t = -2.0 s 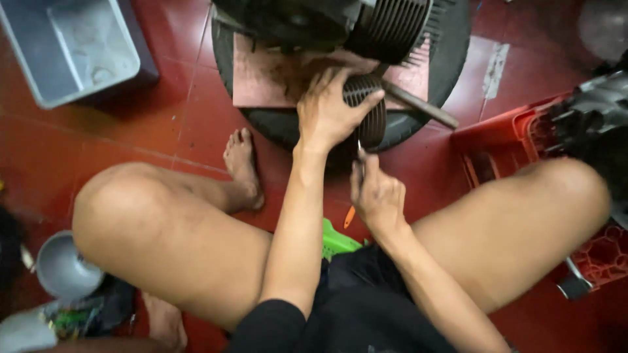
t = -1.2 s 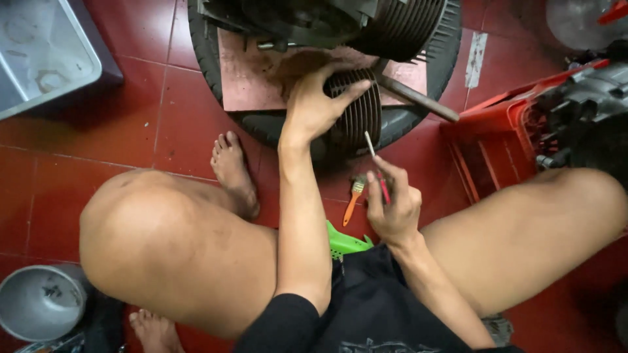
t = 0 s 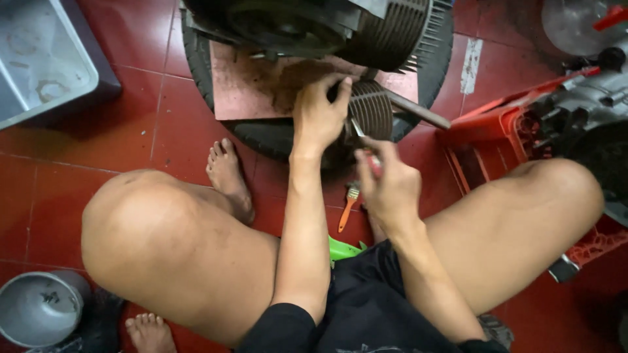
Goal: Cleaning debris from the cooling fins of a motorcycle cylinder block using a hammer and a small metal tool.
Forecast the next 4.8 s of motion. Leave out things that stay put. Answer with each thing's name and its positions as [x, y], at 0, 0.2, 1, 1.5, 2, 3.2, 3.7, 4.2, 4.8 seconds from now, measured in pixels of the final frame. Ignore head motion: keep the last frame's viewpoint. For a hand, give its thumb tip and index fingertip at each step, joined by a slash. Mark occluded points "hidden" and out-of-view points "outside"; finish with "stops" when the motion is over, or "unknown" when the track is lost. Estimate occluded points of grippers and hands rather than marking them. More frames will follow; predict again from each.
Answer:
small red-handled metal scraper: [369, 152] [370, 156] [370, 169] [364, 172] [355, 167] [375, 168] [356, 166] [360, 158] [358, 156]
right hand: [359, 156]/[365, 145] [362, 161]/[366, 152] [364, 173]/[366, 166] [359, 174]/[360, 169] [349, 168]/[354, 158] [364, 167]/[365, 156] [351, 171]/[352, 160] [362, 158]/[358, 150] [362, 157]/[359, 148]

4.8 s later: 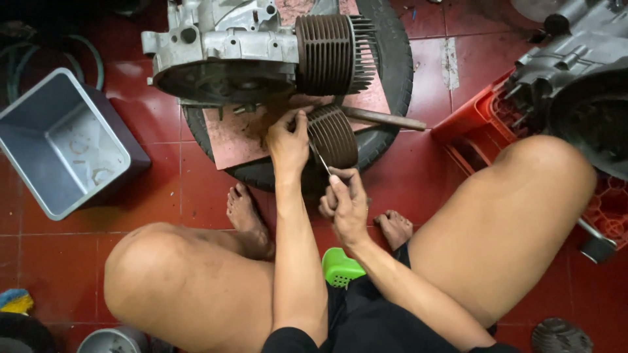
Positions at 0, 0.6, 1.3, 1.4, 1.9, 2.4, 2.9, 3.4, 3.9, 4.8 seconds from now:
small red-handled metal scraper: [332, 176] [341, 188] [335, 187] [333, 188] [331, 179] [343, 180] [348, 184] [335, 185] [332, 162] [355, 186]
right hand: [335, 177]/[331, 170] [337, 190]/[337, 176] [330, 187]/[331, 189] [328, 190]/[330, 189] [334, 173]/[321, 180] [340, 184]/[335, 182] [344, 187]/[341, 188] [328, 187]/[332, 189] [332, 165]/[323, 173] [349, 189]/[350, 189]

